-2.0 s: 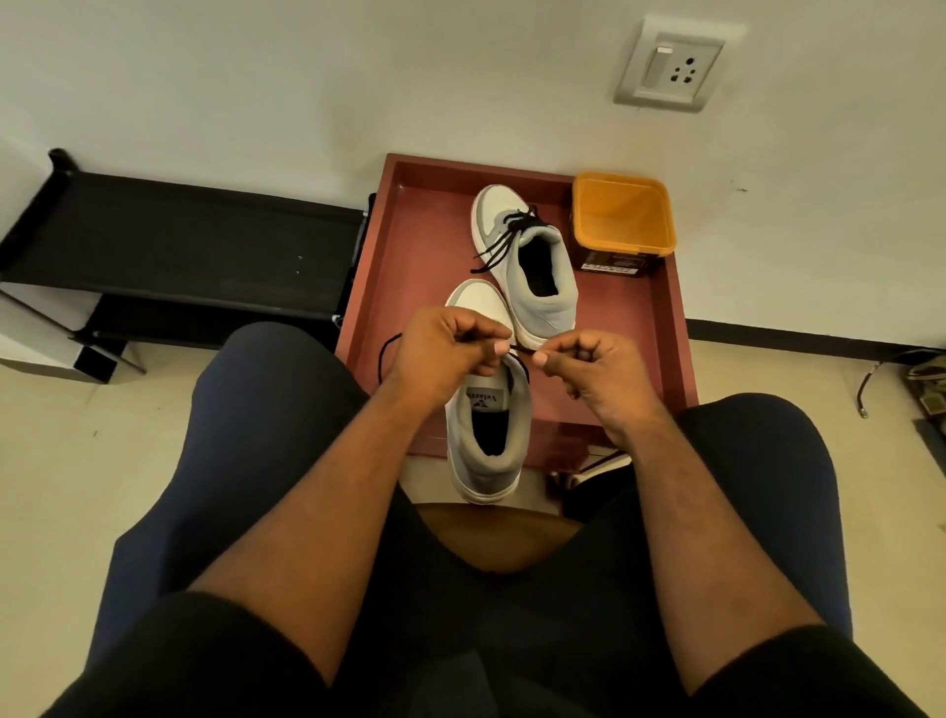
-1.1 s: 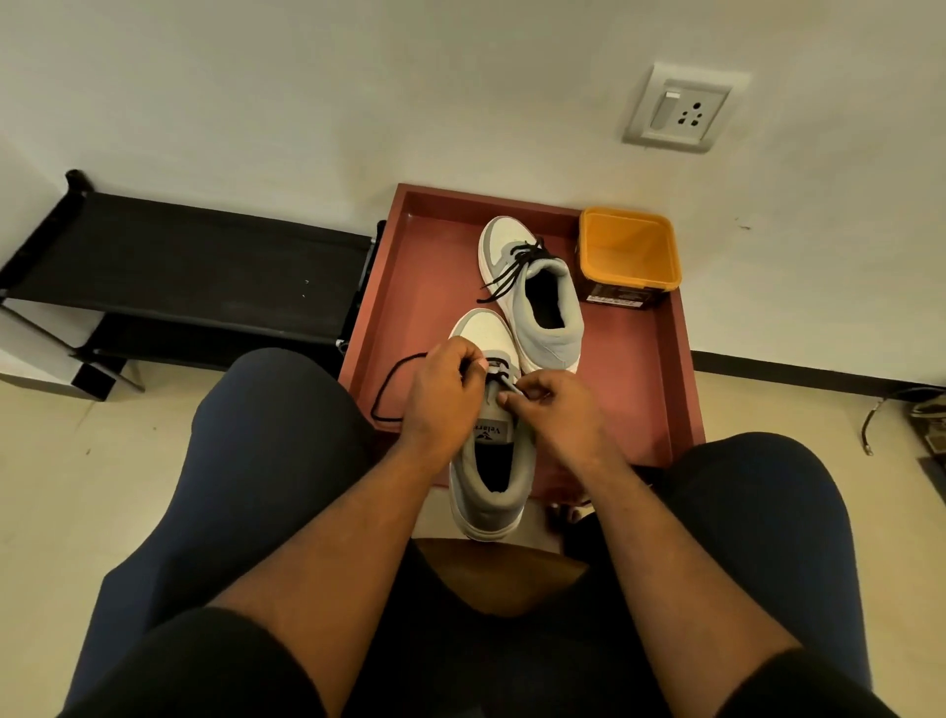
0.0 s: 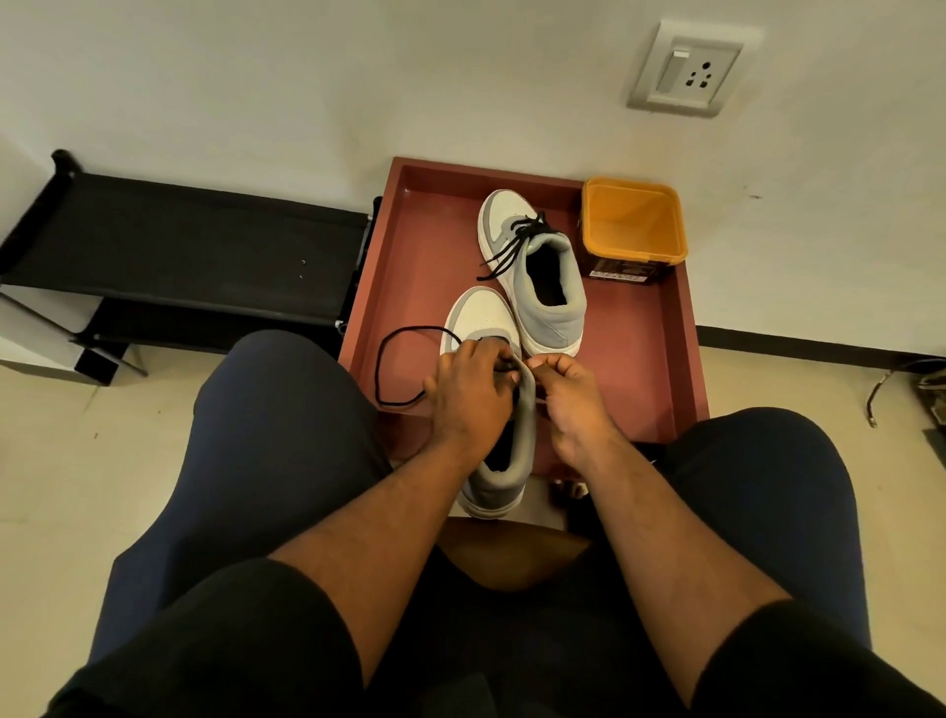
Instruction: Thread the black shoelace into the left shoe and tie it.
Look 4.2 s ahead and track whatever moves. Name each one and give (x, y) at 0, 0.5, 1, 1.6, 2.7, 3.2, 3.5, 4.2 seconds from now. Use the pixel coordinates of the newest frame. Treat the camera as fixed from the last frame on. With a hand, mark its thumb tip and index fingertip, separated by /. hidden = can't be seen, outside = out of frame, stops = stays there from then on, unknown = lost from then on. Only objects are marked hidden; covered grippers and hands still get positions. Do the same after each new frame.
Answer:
black shoelace: (503, 364) (533, 369) (556, 365) (526, 375) (512, 367) (518, 369) (519, 371) (522, 376)
left hand: (510, 369)/(511, 348) (504, 368)/(516, 344) (494, 371)/(510, 342) (494, 372)/(508, 346) (470, 357)/(476, 329) (483, 361)/(490, 332) stops
right hand: (528, 363)/(523, 361) (578, 340)/(569, 332) (707, 317)/(700, 321) (538, 373)/(530, 373) (544, 395)/(525, 372) (533, 396)/(536, 388) (539, 395)/(533, 390) (541, 406)/(531, 392)

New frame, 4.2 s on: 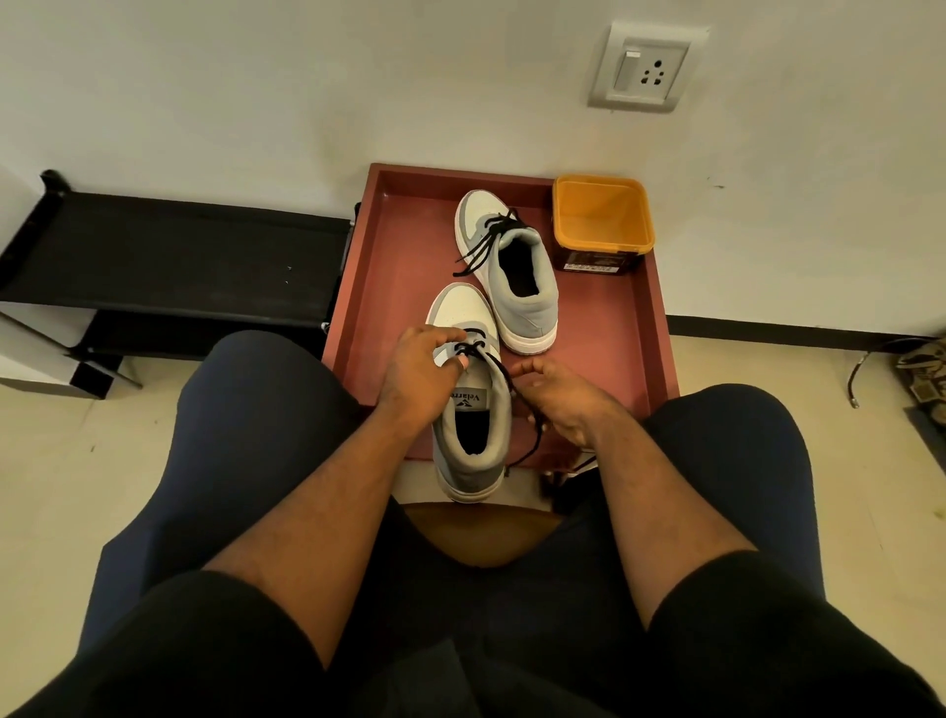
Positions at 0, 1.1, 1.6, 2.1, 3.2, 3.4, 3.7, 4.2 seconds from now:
black shoelace: (497, 364) (518, 342) (506, 343) (525, 340) (473, 352) (482, 343) (470, 346) (467, 349)
left hand: (463, 354)/(466, 328) (506, 363)/(493, 352) (488, 315)/(488, 323) (507, 344)/(509, 367) (469, 354)/(448, 338) (465, 357)/(446, 345) (442, 367)/(454, 373) (438, 372)/(455, 358)
right hand: (516, 392)/(507, 379) (567, 325)/(564, 308) (517, 343)/(518, 358) (568, 310)/(564, 297) (469, 377)/(457, 353) (492, 342)/(489, 334) (482, 354)/(476, 345) (473, 358)/(465, 350)

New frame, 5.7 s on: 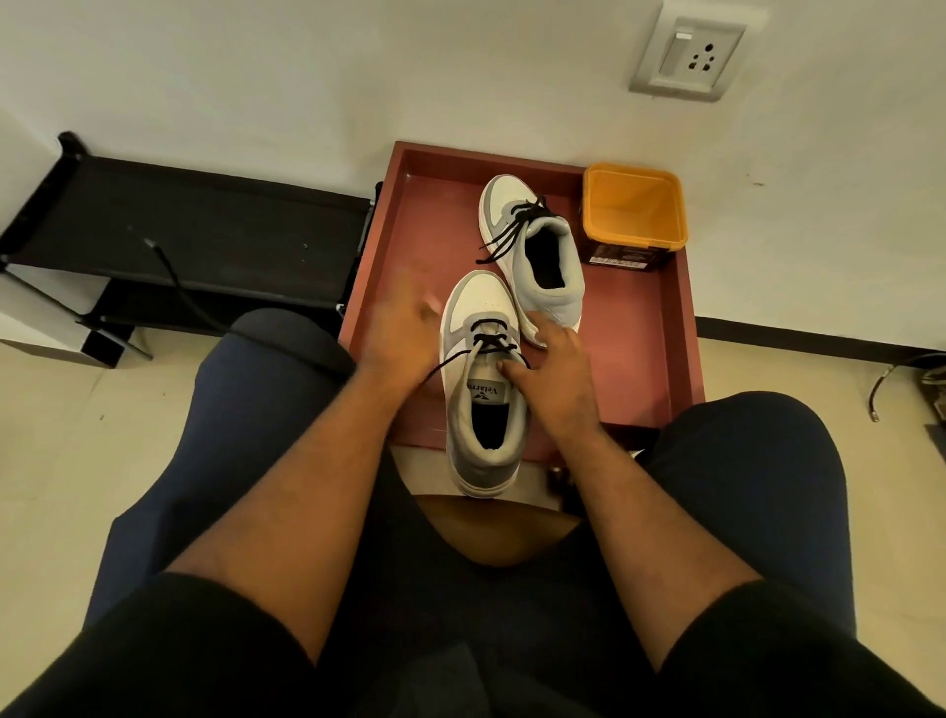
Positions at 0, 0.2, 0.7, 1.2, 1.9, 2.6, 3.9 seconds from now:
black shoelace: (476, 343) (485, 343) (485, 340) (488, 331) (517, 349) (500, 342) (535, 349)
left hand: (424, 305)/(423, 269) (455, 353)/(460, 362) (477, 293)/(502, 278) (465, 291)/(458, 277) (510, 348)/(509, 331) (499, 342)/(502, 348) (488, 347)/(499, 336)
right hand: (498, 360)/(523, 310) (506, 360)/(524, 326) (525, 332)/(519, 334) (528, 344)/(522, 346) (532, 340)/(535, 337) (520, 361)/(512, 352) (641, 319)/(637, 313)

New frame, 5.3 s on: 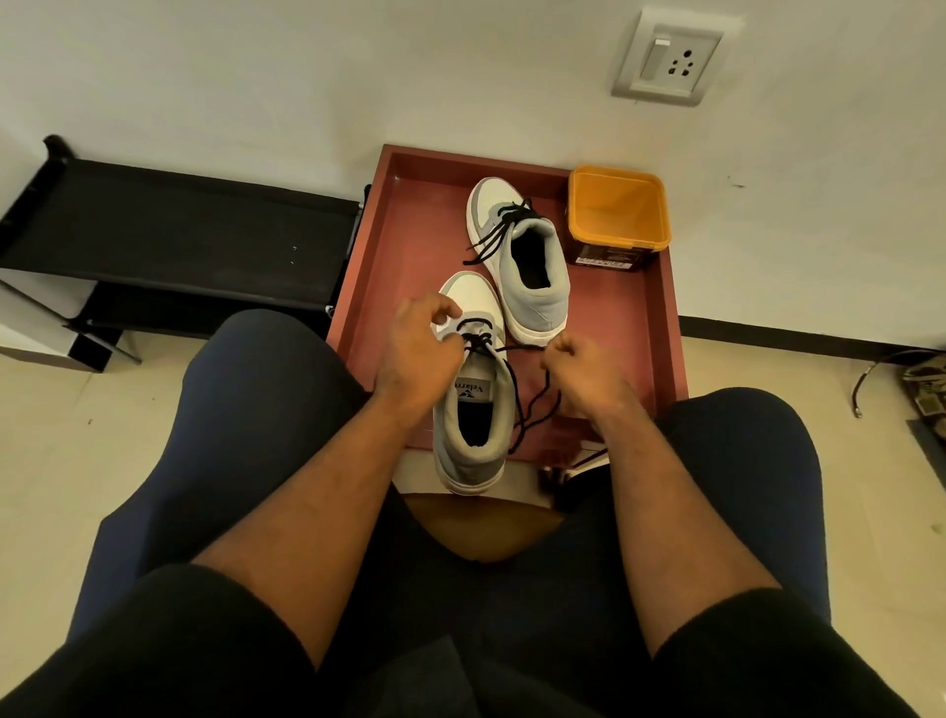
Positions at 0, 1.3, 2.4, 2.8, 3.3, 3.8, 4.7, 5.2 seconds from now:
black shoelace: (503, 349) (489, 356) (475, 344) (472, 341) (473, 347) (456, 350) (475, 344) (481, 341)
left hand: (458, 335)/(463, 311) (478, 365)/(471, 370) (455, 374)/(461, 363) (446, 358)/(458, 359) (411, 325)/(425, 333) (198, 238)/(174, 218) (445, 357)/(457, 346) (488, 383)/(456, 303)
right hand: (546, 358)/(545, 368) (487, 379)/(490, 311) (471, 360)/(466, 361) (466, 356)/(456, 359) (497, 368)/(489, 355) (503, 364)/(520, 322) (507, 360)/(502, 364) (486, 368)/(487, 318)

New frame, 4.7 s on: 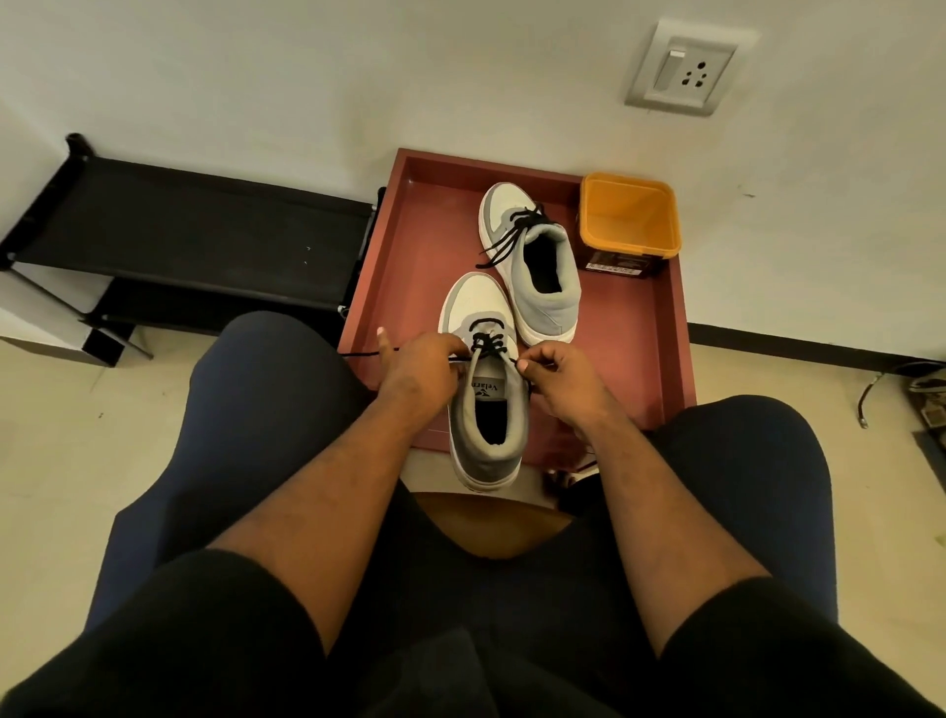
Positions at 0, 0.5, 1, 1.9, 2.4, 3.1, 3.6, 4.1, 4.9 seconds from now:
left hand: (457, 359)/(469, 348) (500, 386)/(469, 306) (467, 351)/(474, 309) (470, 356)/(480, 309) (462, 359)/(482, 317) (455, 341)/(462, 340) (447, 332)/(451, 304) (469, 379)/(456, 311) (482, 367)/(508, 316)
right hand: (518, 363)/(513, 367) (497, 371)/(500, 321) (512, 353)/(498, 322) (512, 348)/(500, 312) (523, 359)/(500, 318) (533, 364)/(524, 361) (513, 363)/(512, 349) (505, 359)/(507, 362) (498, 366)/(494, 348)

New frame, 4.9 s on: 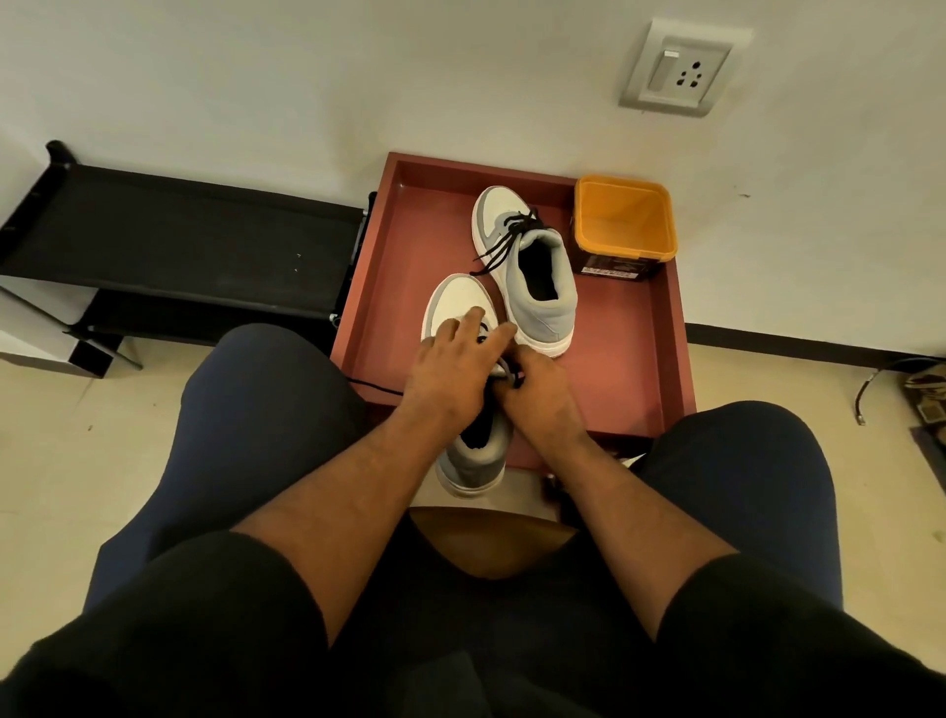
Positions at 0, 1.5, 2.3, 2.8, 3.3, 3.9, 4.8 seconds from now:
black shoelace: (494, 349) (482, 328) (483, 330) (479, 329) (485, 339) (488, 342) (493, 307)
left hand: (478, 378)/(504, 325) (469, 346)/(470, 343) (476, 336)/(474, 341) (472, 344)/(466, 351) (448, 354)/(440, 358) (452, 336)/(456, 352) (518, 46)/(521, 66)
right hand: (494, 376)/(490, 358) (512, 348)/(509, 352) (555, 363)/(549, 363) (515, 351)/(499, 348) (524, 359)/(511, 361) (539, 373)/(532, 376) (564, 74)/(537, 13)

